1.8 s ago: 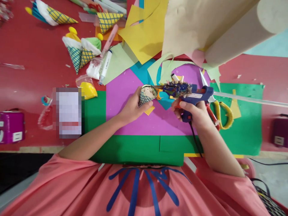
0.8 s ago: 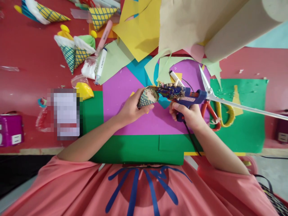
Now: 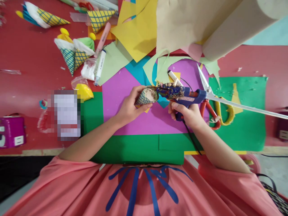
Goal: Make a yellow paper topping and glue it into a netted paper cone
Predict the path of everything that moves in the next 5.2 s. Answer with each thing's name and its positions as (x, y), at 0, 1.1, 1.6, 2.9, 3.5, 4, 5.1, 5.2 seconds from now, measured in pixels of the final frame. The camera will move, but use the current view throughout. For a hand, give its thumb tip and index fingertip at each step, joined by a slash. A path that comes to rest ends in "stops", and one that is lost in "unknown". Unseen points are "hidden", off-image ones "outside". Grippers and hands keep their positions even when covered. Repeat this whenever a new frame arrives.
left hand: (151, 107)/(146, 89) (148, 105)/(148, 89) (150, 107)/(149, 88) (140, 96)/(149, 96) (140, 100)/(143, 94) (142, 97)/(146, 101) (138, 91)/(146, 101) (137, 91)/(145, 103)

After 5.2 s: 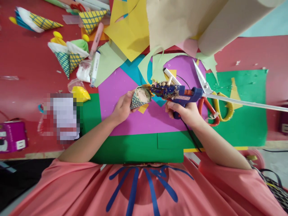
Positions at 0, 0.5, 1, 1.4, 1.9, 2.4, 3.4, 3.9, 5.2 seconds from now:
paper cone with blue net pattern: (140, 98) (140, 100) (140, 100) (140, 95) (140, 91) (142, 92) (125, 81) (129, 81) (135, 85)
blue hot glue gun: (179, 95) (179, 97) (179, 97) (181, 95) (182, 94) (183, 93) (189, 89) hidden (253, 90)
folded yellow paper topping: hidden hidden hidden hidden (150, 90) (150, 90) (150, 90) (150, 90) (160, 91)
left hand: (131, 90)/(141, 102) (131, 88)/(137, 104) (132, 90)/(137, 106) (129, 89)/(138, 100) (127, 90)/(139, 94) (129, 93)/(139, 94) (112, 83)/(124, 87) (121, 87)/(127, 85) (135, 96)/(130, 84)
right hand: (166, 103)/(170, 109) (165, 104)/(168, 110) (165, 105)/(168, 110) (167, 103)/(170, 108) (168, 101)/(171, 107) (168, 100)/(168, 107) (182, 97)/(180, 99) unknown

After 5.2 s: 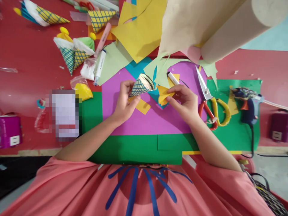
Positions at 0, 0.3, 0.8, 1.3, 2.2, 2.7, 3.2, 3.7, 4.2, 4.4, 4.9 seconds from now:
paper cone with blue net pattern: (140, 86) (139, 86) (138, 86) (138, 85) (138, 85) (140, 87) (149, 100) (149, 103) stops
folded yellow paper topping: (165, 94) (164, 95) (159, 103) (156, 104) (160, 92) (164, 96) (163, 100) (162, 103) (163, 102) (164, 102) (166, 102)
left hand: (140, 97)/(135, 85) (140, 96)/(136, 86) (139, 96)/(135, 86) (139, 97)/(135, 86) (139, 96)/(134, 86) (141, 97)/(136, 87) (146, 105)/(146, 96) (143, 106)/(147, 97) stops
right hand: (166, 97)/(167, 93) (167, 97)/(167, 88) (162, 104)/(157, 98) (162, 107)/(163, 102) (167, 99)/(162, 99) (169, 97)/(170, 95) (173, 98)/(167, 98) (172, 102)/(164, 104) (168, 105)/(165, 99) (167, 105)/(166, 101) (164, 105)/(167, 99)

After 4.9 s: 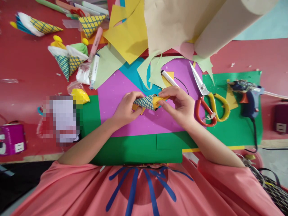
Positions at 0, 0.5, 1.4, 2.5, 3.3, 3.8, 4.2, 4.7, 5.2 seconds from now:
left hand: (140, 107)/(143, 98) (140, 106)/(143, 99) (142, 107)/(146, 99) (148, 111)/(145, 96) (150, 112)/(146, 97) (147, 109)/(145, 97) stops
right hand: (158, 103)/(160, 97) (159, 103)/(160, 99) (157, 104)/(159, 101) (157, 105)/(158, 99) (155, 104)/(159, 100) (166, 100)/(165, 87) (165, 101)/(165, 87) (159, 103)/(159, 94) (160, 104)/(158, 96)

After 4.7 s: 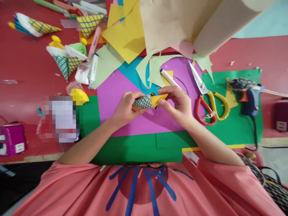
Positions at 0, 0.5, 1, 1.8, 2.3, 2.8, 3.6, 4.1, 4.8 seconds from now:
paper cone with blue net pattern: (143, 103) (143, 102) (144, 102) (143, 102) (143, 101) (143, 107) (142, 110) (140, 107) (140, 108)
folded yellow paper topping: (158, 100) (157, 100) (157, 102) (156, 102) (156, 101) (155, 102) (150, 104) (148, 101) (149, 102)
left hand: (148, 110)/(144, 96) (147, 109)/(143, 96) (149, 110)/(148, 93) (148, 111)/(148, 93) (148, 109)/(148, 94) (146, 112)/(150, 95) (150, 116)/(154, 96) (147, 116)/(149, 92) (149, 117)/(149, 94)
right hand: (157, 102)/(158, 93) (159, 103)/(157, 95) (158, 104)/(154, 99) (158, 105)/(154, 101) (156, 107)/(156, 96) (159, 102)/(155, 96) (152, 102)/(149, 97) (151, 105)/(152, 107) (152, 105)/(151, 106)

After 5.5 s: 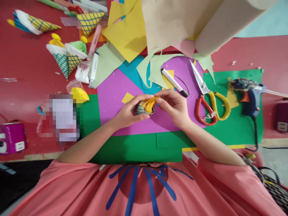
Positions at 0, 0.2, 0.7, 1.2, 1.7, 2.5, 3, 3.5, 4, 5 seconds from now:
paper cone with blue net pattern: (141, 109) (142, 109) (141, 107) (139, 110) (139, 106) (139, 109) (140, 109) (142, 111) (143, 108) (150, 105)
folded yellow paper topping: (150, 104) (149, 103) (147, 99) (149, 100) (148, 101) (148, 104) (149, 105) (151, 101) (151, 99) (141, 97)
left hand: (149, 118)/(151, 96) (149, 118)/(150, 93) (145, 116)/(147, 94) (141, 101)/(150, 93) (150, 115)/(149, 95) (147, 116)/(151, 99) (149, 116)/(151, 100) (148, 113)/(152, 100) (154, 116)/(145, 86) unknown
right hand: (156, 99)/(155, 96) (156, 101)/(153, 98) (159, 101)/(156, 90) (156, 104)/(153, 98) (155, 101)/(154, 98) (155, 106)/(155, 103) (153, 107)/(153, 101) (148, 108)/(147, 112) (142, 122)/(141, 103) (148, 116)/(151, 102)

